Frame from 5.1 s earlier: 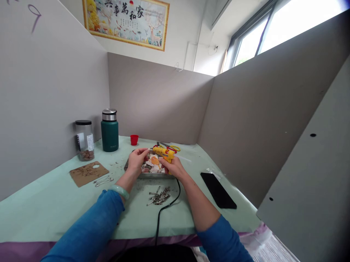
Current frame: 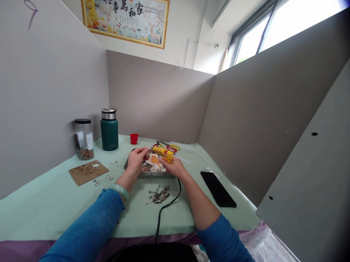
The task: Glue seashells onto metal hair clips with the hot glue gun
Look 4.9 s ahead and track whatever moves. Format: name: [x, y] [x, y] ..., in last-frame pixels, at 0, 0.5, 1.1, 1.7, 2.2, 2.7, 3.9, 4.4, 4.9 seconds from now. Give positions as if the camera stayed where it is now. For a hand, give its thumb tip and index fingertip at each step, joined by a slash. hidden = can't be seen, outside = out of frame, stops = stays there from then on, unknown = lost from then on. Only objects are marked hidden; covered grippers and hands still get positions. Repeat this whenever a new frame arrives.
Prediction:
yellow hot glue gun: [165, 152] [164, 152] [165, 152] [165, 152] [164, 152] [165, 156] [155, 163] stops
right hand: [159, 159]/[159, 162] [159, 159]/[160, 162] [159, 159]/[160, 162] [159, 159]/[160, 162] [159, 159]/[160, 162] [158, 163]/[165, 160] [156, 153]/[158, 153] [156, 149]/[155, 153] [156, 149]/[155, 154]

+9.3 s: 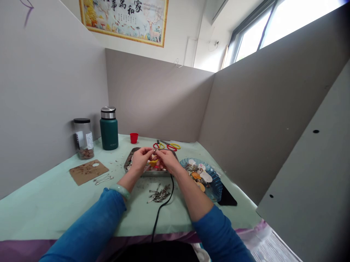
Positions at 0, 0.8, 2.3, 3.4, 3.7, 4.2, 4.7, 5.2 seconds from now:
yellow hot glue gun: [154, 162] [154, 162] [164, 148] [165, 163] stops
metal hair clip with small shell: [155, 150] [155, 150] [147, 148] [157, 150] stops
left hand: [156, 150]/[153, 151] [156, 152]/[154, 151] [147, 146]/[145, 148] [156, 151]/[156, 151] stops
right hand: [156, 150]/[155, 156] [156, 151]/[153, 157] [163, 153]/[163, 157] [157, 152]/[158, 154] [157, 153]/[158, 156] stops

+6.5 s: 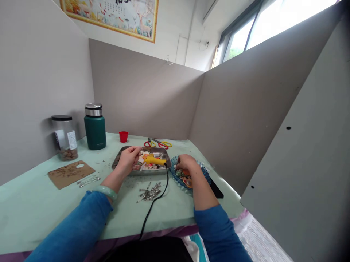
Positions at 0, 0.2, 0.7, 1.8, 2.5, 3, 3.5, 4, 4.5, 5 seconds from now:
yellow hot glue gun: [155, 161] [155, 161] [155, 161] [155, 161] [155, 161] [155, 161] [155, 161] [151, 160] [156, 150] hidden
blue scalloped plastic plate: [188, 175] [188, 175] [191, 174] [173, 151] [143, 140] [170, 139] [181, 157] stops
metal hair clip with small shell: [142, 148] [142, 148] [142, 149] [132, 146] [125, 148] [127, 147] [138, 143] [133, 145] [132, 146] [137, 148]
left hand: [143, 148]/[140, 151] [144, 148]/[140, 151] [144, 149]/[142, 151] [132, 148]/[133, 146] [126, 152]/[127, 149] [127, 151]/[129, 150] [135, 143]/[137, 143] [133, 143]/[135, 145] [133, 145]/[133, 146] [135, 150]/[137, 147]
right hand: [177, 169]/[179, 165] [179, 164]/[179, 162] [201, 167]/[204, 169] [187, 143]/[184, 144] [150, 126]/[149, 124] [186, 129]/[184, 129] [190, 153]/[190, 153] [151, 164]/[152, 158] [160, 153]/[157, 151] unknown

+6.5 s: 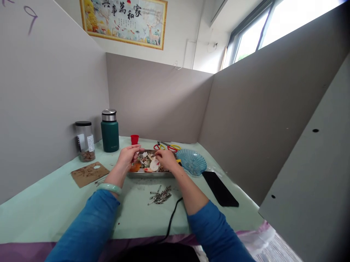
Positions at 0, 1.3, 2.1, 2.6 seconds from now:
yellow hot glue gun: [178, 162] [167, 161] [168, 157] [169, 145]
right hand: [158, 156]/[154, 156] [170, 166]/[171, 160] [169, 162]/[170, 160] [167, 150]/[169, 151]

